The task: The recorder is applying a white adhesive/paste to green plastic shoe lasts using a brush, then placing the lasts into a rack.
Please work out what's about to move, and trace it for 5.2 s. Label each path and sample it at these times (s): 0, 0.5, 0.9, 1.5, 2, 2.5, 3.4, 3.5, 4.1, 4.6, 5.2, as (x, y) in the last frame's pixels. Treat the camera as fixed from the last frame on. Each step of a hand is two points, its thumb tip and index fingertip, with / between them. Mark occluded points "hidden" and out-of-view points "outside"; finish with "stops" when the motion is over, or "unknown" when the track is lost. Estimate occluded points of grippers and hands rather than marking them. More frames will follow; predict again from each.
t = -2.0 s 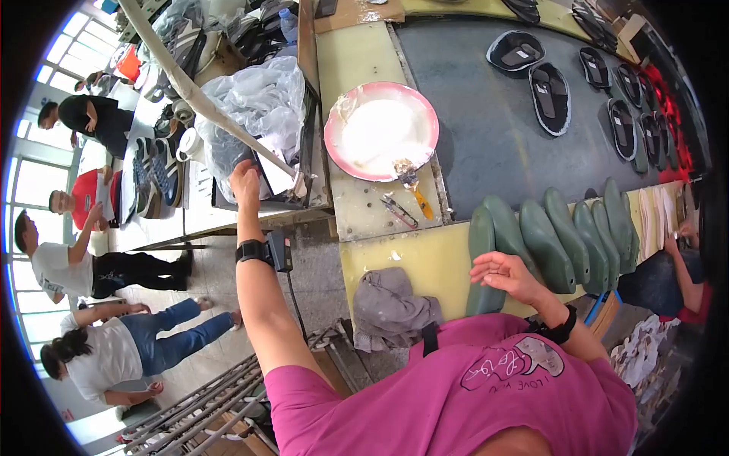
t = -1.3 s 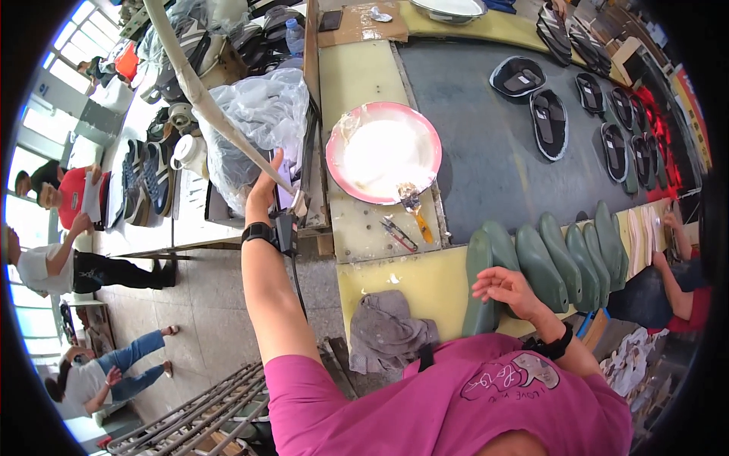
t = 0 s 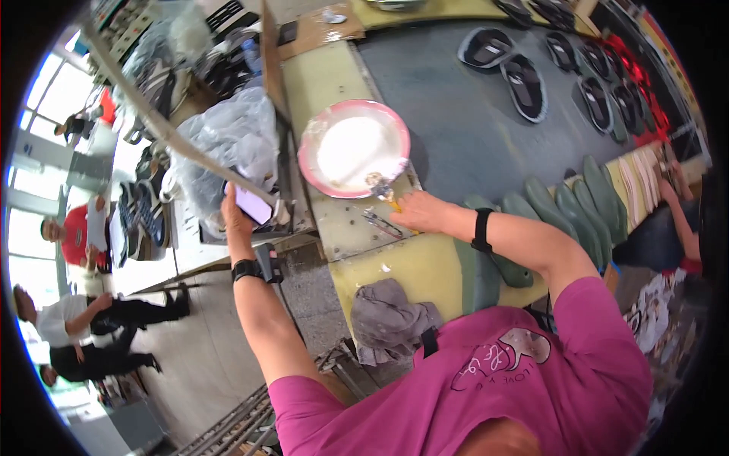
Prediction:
yellow-handled glue brush: (390, 197) (539, 192) (573, 215) (612, 210) (632, 183) (641, 162) (640, 161) (637, 160) (643, 165) (631, 189) (637, 171)
smartphone: (249, 202) (262, 186) hidden hidden hidden hidden hidden hidden hidden hidden hidden
green plastic shoe last: (478, 277) (478, 277) (470, 266) (434, 261) (588, 216) (619, 131) (578, 68) stops
green plastic shoe last: (506, 260) (506, 260) (506, 260) (506, 260) (506, 260) (506, 260) (506, 260) (506, 260) (497, 234) (511, 237) (596, 165)
left hand: (226, 183)/(235, 178) (365, 237)/(360, 226) (448, 278)/(432, 262) (414, 261)/(386, 245) (537, 216)/(524, 202) (586, 133)/(573, 131) (568, 102)/(564, 81) (563, 97)/(558, 77) (497, 222)/(481, 198) (502, 236)/(485, 210) (590, 159)/(583, 145)
right hand: (405, 218)/(406, 216) (525, 206)/(524, 197) (554, 234)/(554, 227) (591, 224)/(595, 214) (613, 194)/(612, 187) (626, 176)/(623, 173) (636, 188)/(632, 187) (635, 188)/(630, 187) (631, 187)/(628, 185) (612, 204)/(611, 198) (621, 183)/(617, 178)

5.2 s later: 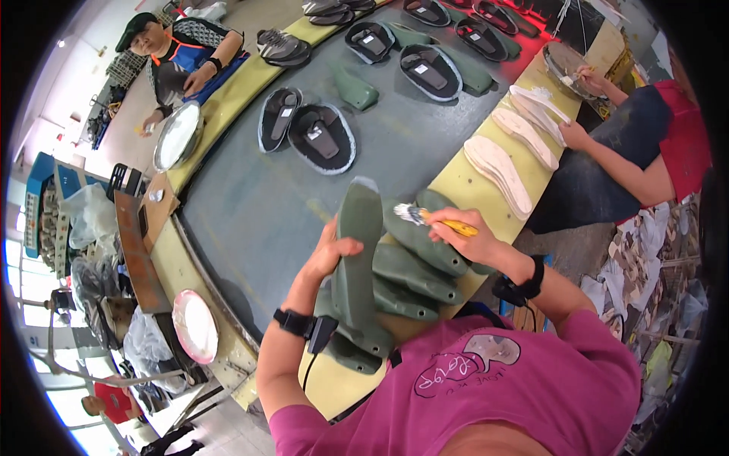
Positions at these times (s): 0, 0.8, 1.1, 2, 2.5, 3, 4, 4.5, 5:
yellow-handled glue brush: (434, 219) (476, 201) (459, 214) (341, 327) (351, 274) (399, 231) (418, 228) (408, 254) (356, 302)
green plastic shoe last: (358, 256) (412, 136) (424, 115) stops
green plastic shoe last: (345, 348) (345, 348) (345, 348) (321, 359) (309, 344) (317, 197) (288, 140) (280, 142) (280, 142)
green plastic shoe last: (371, 337) (371, 337) (371, 337) (371, 337) (371, 337) (371, 337) (371, 337) (371, 337) (344, 322)
left hand: (356, 245)/(364, 212) (404, 114)/(389, 121) (328, 199)/(329, 196) (331, 347)/(309, 336) (322, 334)/(309, 299) (309, 180)/(306, 180) (318, 163)/(294, 147) (327, 264)/(315, 254) (374, 322)/(335, 310)
right hand: (435, 230)/(427, 227) (481, 209)/(475, 204) (465, 221)/(458, 218) (350, 334)/(339, 330) (355, 283)/(347, 280) (392, 240)/(385, 238) (425, 239)/(418, 234) (414, 265)/(408, 260) (367, 310)/(357, 307)

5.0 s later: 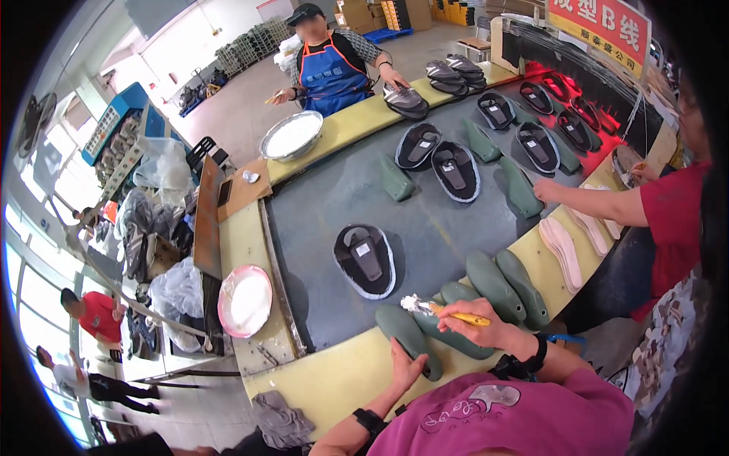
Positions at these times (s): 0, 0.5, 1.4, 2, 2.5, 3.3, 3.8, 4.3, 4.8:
yellow-handled glue brush: (443, 311) (453, 303) (520, 258) (501, 270) (454, 332) (463, 319) (461, 322) (471, 319) (463, 311)
green plastic shoe last: (408, 340) (393, 347) (443, 239) (459, 223) stops
green plastic shoe last: (453, 333) (453, 333) (453, 333) (453, 333) (418, 326) (423, 368) (372, 332) (344, 246) (348, 215)
green plastic shoe last: (461, 296) (461, 296) (461, 296) (475, 315) (473, 309) (470, 298) stops
left hand: (423, 356)/(391, 336) (399, 341)/(386, 324) (446, 232)/(432, 227) (483, 315)/(475, 300) (433, 346)/(423, 323) (427, 368)/(414, 346) (376, 327)/(369, 314) (347, 240)/(337, 241) (347, 217)/(336, 212)
right hand: (450, 321)/(442, 316) (458, 314)/(451, 307) (523, 266)/(518, 265) (503, 283)/(497, 281) (460, 348)/(455, 344) (467, 330)/(462, 327) (465, 332)/(458, 329) (473, 329)/(469, 326) (466, 319)/(461, 320)

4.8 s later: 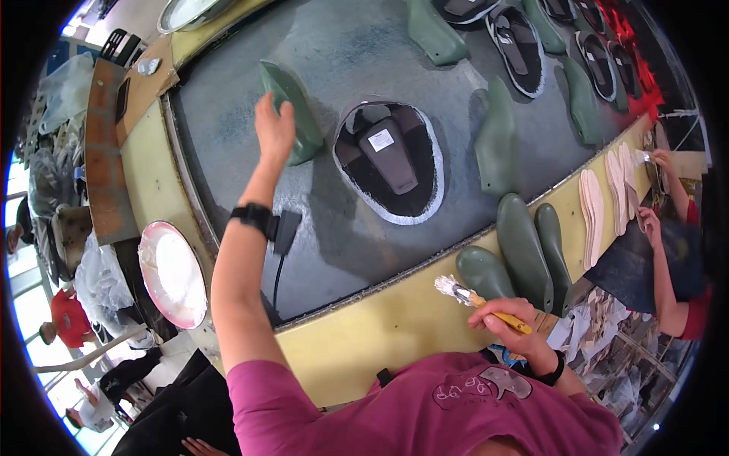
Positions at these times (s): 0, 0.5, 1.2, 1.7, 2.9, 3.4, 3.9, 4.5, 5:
yellow-handled glue brush: (482, 304) (517, 328) (530, 260) (566, 256) (508, 272) (510, 289) (533, 268) (506, 268) (443, 298)
green plastic shoe last: (292, 112) (344, 78) stops
green plastic shoe last: (485, 275) (485, 275) (491, 300) (431, 320) (401, 263) (426, 205) stops
green plastic shoe last: (524, 251) (524, 251) (524, 251) (524, 251) (524, 251) (524, 251) (524, 251) (524, 251) (412, 347)
green plastic shoe last: (552, 255) (552, 255) (552, 255) (552, 255) (552, 255) (552, 255) (552, 255) (488, 265) (428, 298)
left hand: (291, 105)/(272, 96) (382, 136)/(351, 138) (489, 292)/(457, 256) (424, 308)/(404, 280) (404, 244)/(392, 212) (342, 146)/(305, 128) (364, 153)/(334, 142) (433, 259)/(402, 240) (406, 338)/(381, 302)
right hand: (485, 319)/(479, 318) (513, 345)/(511, 342) (521, 285)/(524, 280) (546, 273)/(556, 267) (508, 284)/(504, 277) (511, 300)/(508, 298) (524, 290)/(529, 281) (495, 292)/(498, 281) (435, 318)/(437, 307)

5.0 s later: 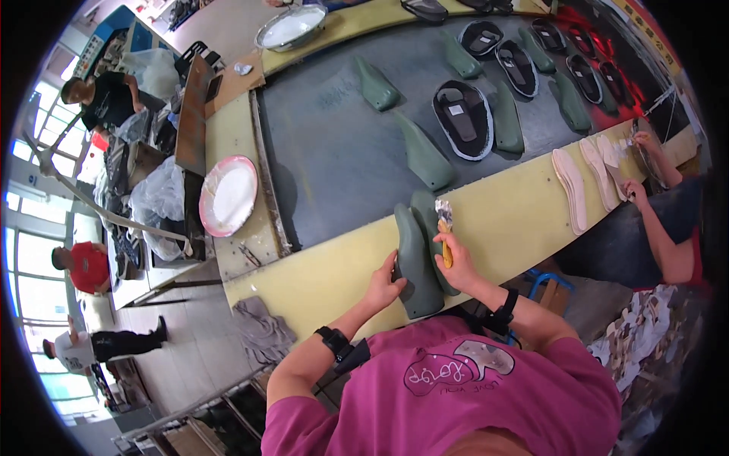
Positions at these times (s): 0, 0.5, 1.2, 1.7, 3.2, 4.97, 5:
yellow-handled glue brush: (444, 233) (404, 223) (399, 218) (399, 240) (423, 201) (250, 229) (248, 232)
green plastic shoe last: (416, 261) (344, 268) (318, 212) (319, 168) (310, 118) stops
green plastic shoe last: (433, 237) (416, 243) (416, 243) (416, 243) (383, 243) (281, 226) (281, 226)
left hand: (413, 281)/(394, 248) (359, 257)/(357, 235) (329, 206)/(328, 197) (348, 215)/(329, 184) (395, 240)/(370, 219) (275, 320)/(251, 318) (276, 319)/(252, 318)
right hand: (439, 255)/(439, 238) (412, 228)/(411, 221) (404, 245)/(402, 233) (410, 276)/(400, 260) (428, 209)/(424, 203) (279, 242)/(262, 239) (275, 238)/(259, 236)

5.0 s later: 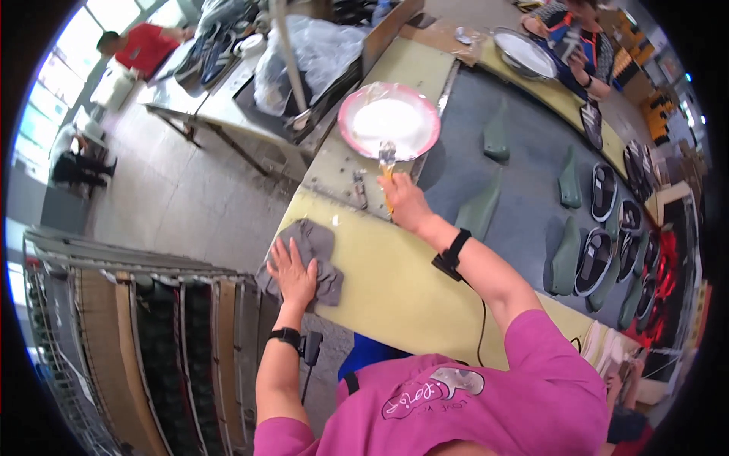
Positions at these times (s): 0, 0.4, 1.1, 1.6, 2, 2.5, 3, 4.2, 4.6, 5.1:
green plastic shoe last: hidden hidden hidden hidden hidden (179, 387) (208, 375) (380, 321) (371, 274) (378, 272)
green plastic shoe last: hidden hidden hidden hidden hidden hidden (267, 332) (459, 316) stops
left hand: (314, 262)/(292, 240) (331, 261)/(305, 238) (259, 361)/(241, 353) (176, 346)/(166, 351) (170, 346)/(166, 342) (185, 396)/(179, 389) (217, 408)/(214, 390) (350, 346)/(364, 323) (351, 336)/(345, 285) (377, 304)/(380, 290)
right hand: (395, 200)/(385, 184) (399, 206)/(388, 182) (349, 268)/(333, 243) (227, 338)/(211, 323) (175, 344)/(162, 332) (167, 336)/(160, 322) (283, 308)/(287, 302) (399, 318)/(389, 285) (365, 314)/(361, 275) (423, 301)/(427, 271)

